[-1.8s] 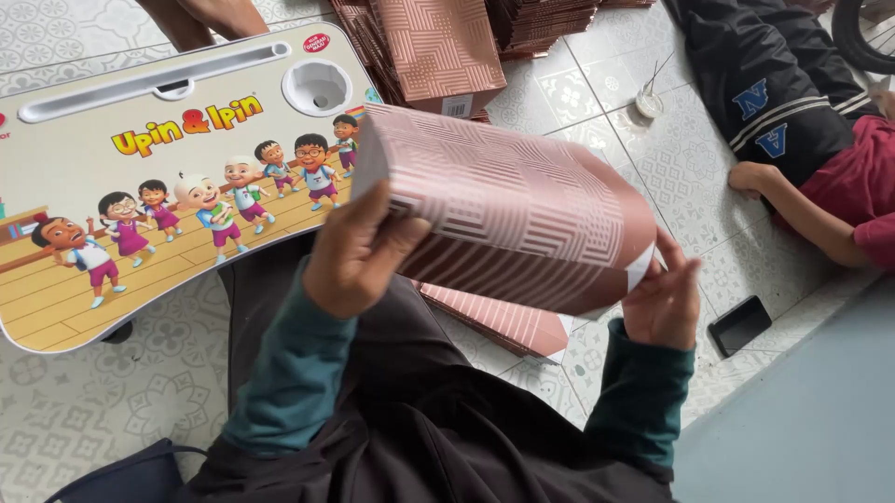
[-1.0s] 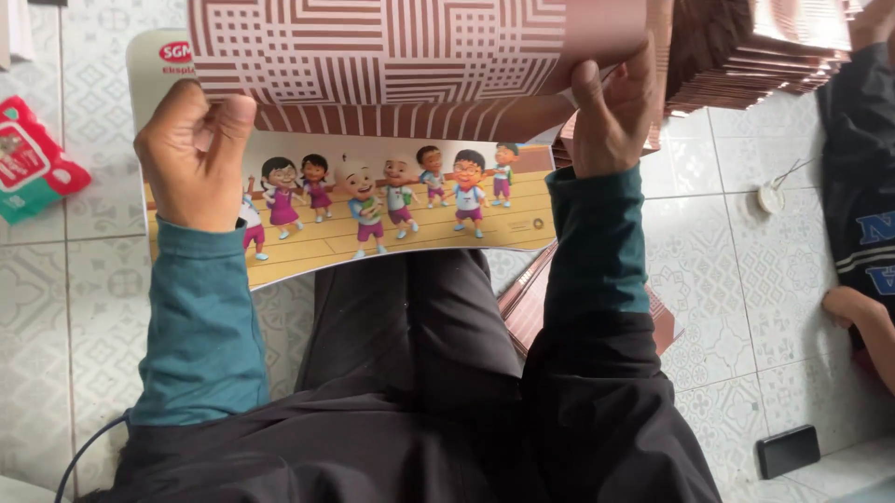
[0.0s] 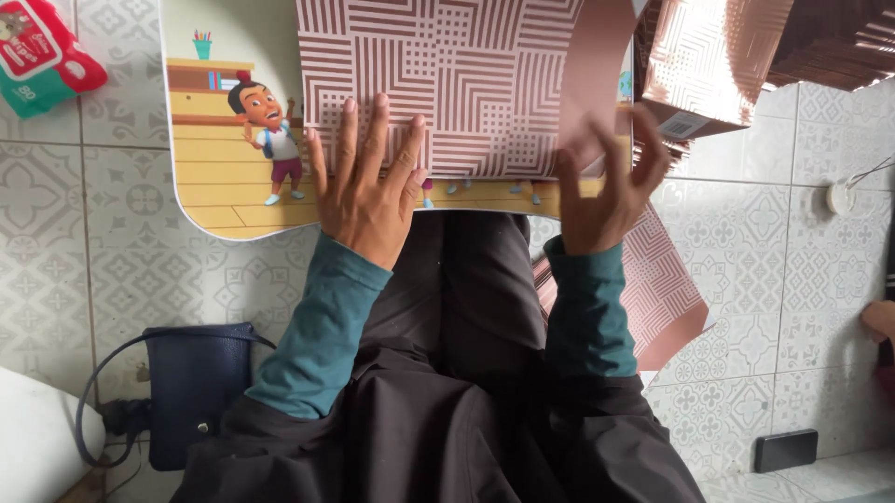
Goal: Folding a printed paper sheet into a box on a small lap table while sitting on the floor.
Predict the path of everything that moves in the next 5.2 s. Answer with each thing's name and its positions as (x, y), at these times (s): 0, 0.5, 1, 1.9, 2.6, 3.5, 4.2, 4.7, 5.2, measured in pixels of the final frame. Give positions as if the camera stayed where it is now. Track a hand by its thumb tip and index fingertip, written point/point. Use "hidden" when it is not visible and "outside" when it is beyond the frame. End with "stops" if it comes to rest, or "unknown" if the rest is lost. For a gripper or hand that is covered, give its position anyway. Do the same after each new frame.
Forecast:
rose-gold patterned paper box sheet: (459, 77) (458, 89) (455, 90) (465, 99) (462, 107) (471, 87) (451, 115) (446, 109) (471, 97)
left hand: (425, 165)/(422, 119) (433, 169)/(421, 122) (427, 177)/(434, 120) (390, 169)/(404, 123) (336, 177)/(347, 130) (333, 170)/(353, 140) (467, 186)/(459, 134) (474, 188)/(460, 134) (471, 194)/(463, 144)
right hand: (555, 144)/(588, 125) (487, 197)/(485, 171) (441, 222)/(455, 176) (582, 203)/(586, 185) (400, 208)/(399, 173) (470, 205)/(471, 173) (460, 198)/(455, 166) (428, 31)/outside unknown

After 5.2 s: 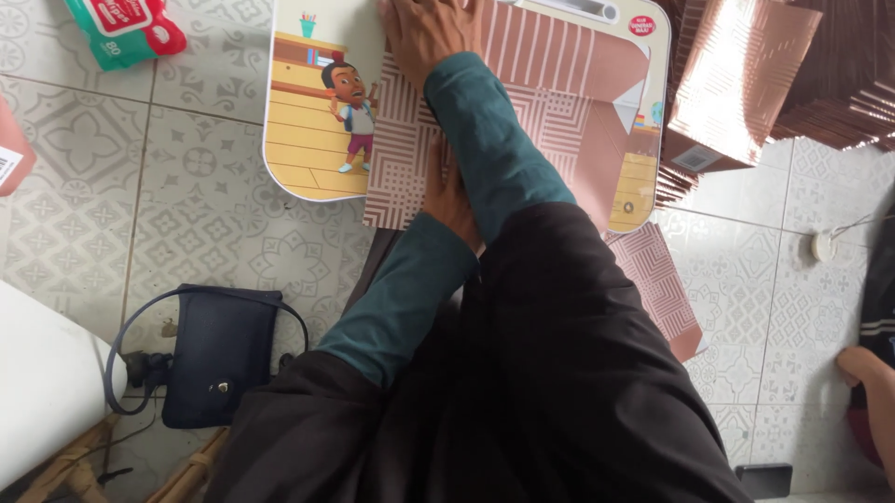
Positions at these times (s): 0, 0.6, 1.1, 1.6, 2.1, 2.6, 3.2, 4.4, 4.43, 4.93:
rose-gold patterned paper box sheet: (515, 112) (479, 129) (496, 124) (550, 122) (526, 117) (522, 110) (524, 114) (521, 99) (522, 99) (529, 123)
left hand: (506, 199)/(504, 152) (506, 197)/(502, 147) (492, 202)/(494, 156) (466, 192)/(449, 137) (467, 144)/(446, 118) (444, 132)/(438, 75) (452, 130)/(448, 73) (450, 131)/(455, 76) (450, 130)/(456, 76) (448, 135)/(459, 88)

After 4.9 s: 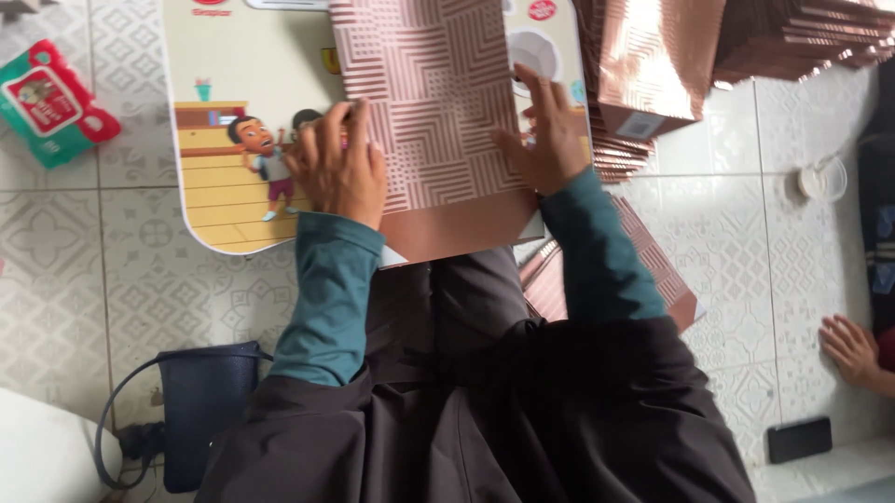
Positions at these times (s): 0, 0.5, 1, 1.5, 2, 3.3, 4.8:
rose-gold patterned paper box sheet: (441, 119) (420, 118) (429, 125) (430, 119) (432, 125) (415, 112) (414, 110)
left hand: (370, 147)/(365, 100) (360, 145)/(353, 106) (366, 149)/(360, 120) (365, 154)/(365, 118) (375, 153)/(365, 103) (394, 136)/(382, 85) (412, 134)/(410, 84)
right hand: (503, 132)/(517, 69) (360, 61)/(346, 15) (366, 64)/(354, 14) (366, 66)/(361, 30) unknown

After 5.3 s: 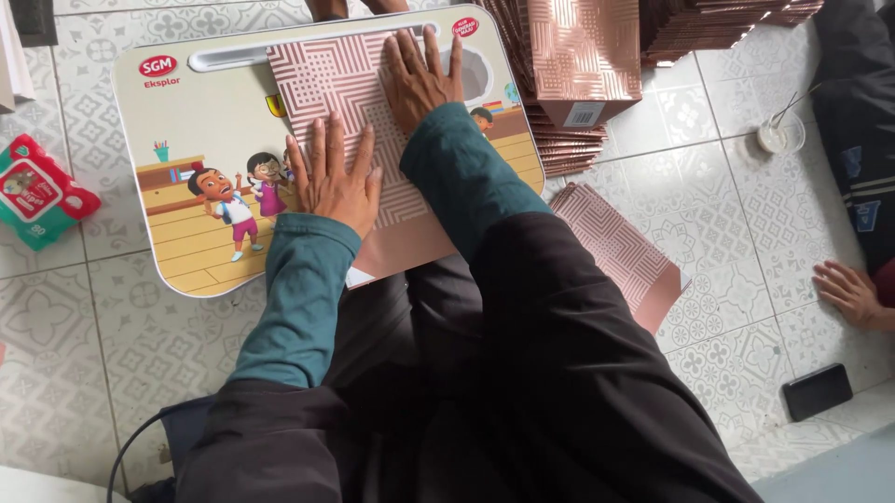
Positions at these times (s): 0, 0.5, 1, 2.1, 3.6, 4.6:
rose-gold patterned paper box sheet: (378, 151) (380, 140) (376, 148) (373, 155) (480, 395) (453, 348)
left hand: (376, 171)/(366, 126) (394, 166)/(369, 120) (395, 161)/(364, 118) (379, 158)/(365, 126) outside (435, 432)/(429, 361)
right hand: (387, 76)/(389, 35) (392, 100)/(387, 73) (430, 212)/(423, 182) (456, 240)/(434, 231) (491, 470)/(467, 465) (456, 454)/(460, 374)

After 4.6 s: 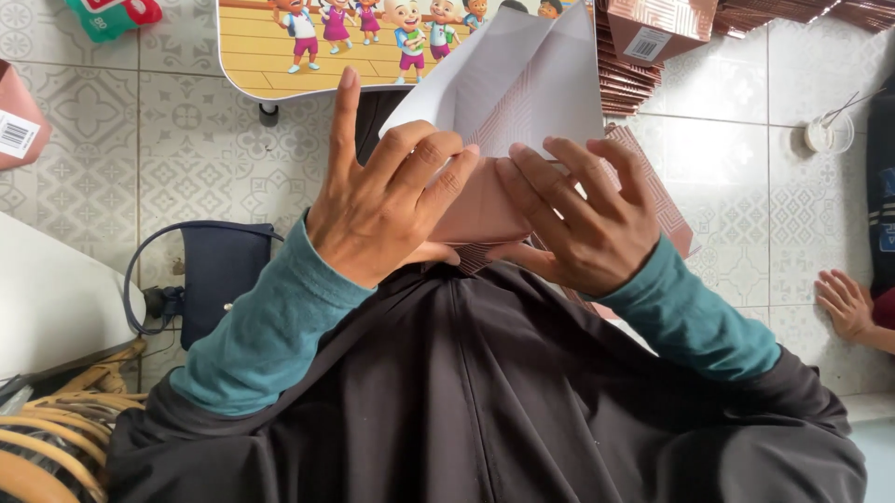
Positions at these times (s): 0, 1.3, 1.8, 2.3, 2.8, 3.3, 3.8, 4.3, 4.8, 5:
rose-gold patterned paper box sheet: (501, 147) (508, 144) (508, 142) (518, 142) (517, 146) (518, 157) (518, 150) (513, 151) (510, 160) (505, 168)
left hand: (458, 250)/(478, 147) (465, 212)/(469, 191) (464, 189)/(467, 186) (469, 177)/(467, 187) (474, 177)/(462, 190) (484, 193)/(484, 201) (492, 207)/(485, 218) (507, 216)/(506, 202) (498, 214)/(502, 214) (486, 224)/(492, 220)
right hand: (478, 251)/(503, 164) (491, 225)/(496, 187) (494, 212)/(501, 196) (490, 201)/(492, 199) (524, 194)/(535, 198) (534, 200)/(530, 169) (539, 203)/(542, 180) (531, 216)/(545, 199) (529, 217)/(525, 215) (522, 230)/(523, 224)

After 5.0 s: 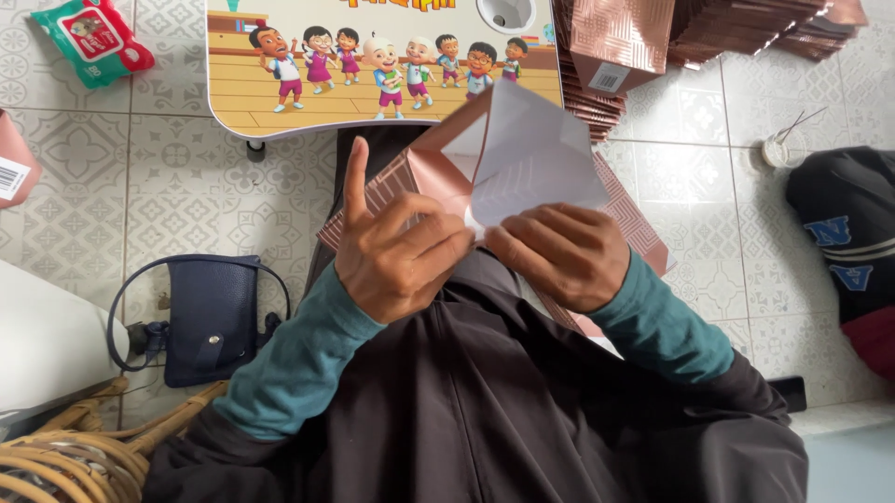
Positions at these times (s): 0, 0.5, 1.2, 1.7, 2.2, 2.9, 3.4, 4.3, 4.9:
rose-gold patterned paper box sheet: (482, 184) (475, 234) (478, 275) (481, 268) (473, 274) (485, 217) (462, 166) (478, 171) (483, 171)
left hand: (468, 236)/(473, 232) (433, 211)/(441, 176) (460, 232)/(467, 225) (440, 229)/(451, 223) (437, 229)/(451, 223) (381, 166)/(390, 83) (460, 237)/(449, 246) (450, 223)/(450, 200) (452, 236)/(462, 207)
right hand: (501, 240)/(501, 234) (494, 317)/(503, 288) (490, 211)/(494, 201) (482, 219)/(487, 203) (461, 209)/(467, 215) (525, 140)/(534, 139) (500, 179)/(499, 76) (519, 216)/(485, 173) (476, 253)/(476, 221)

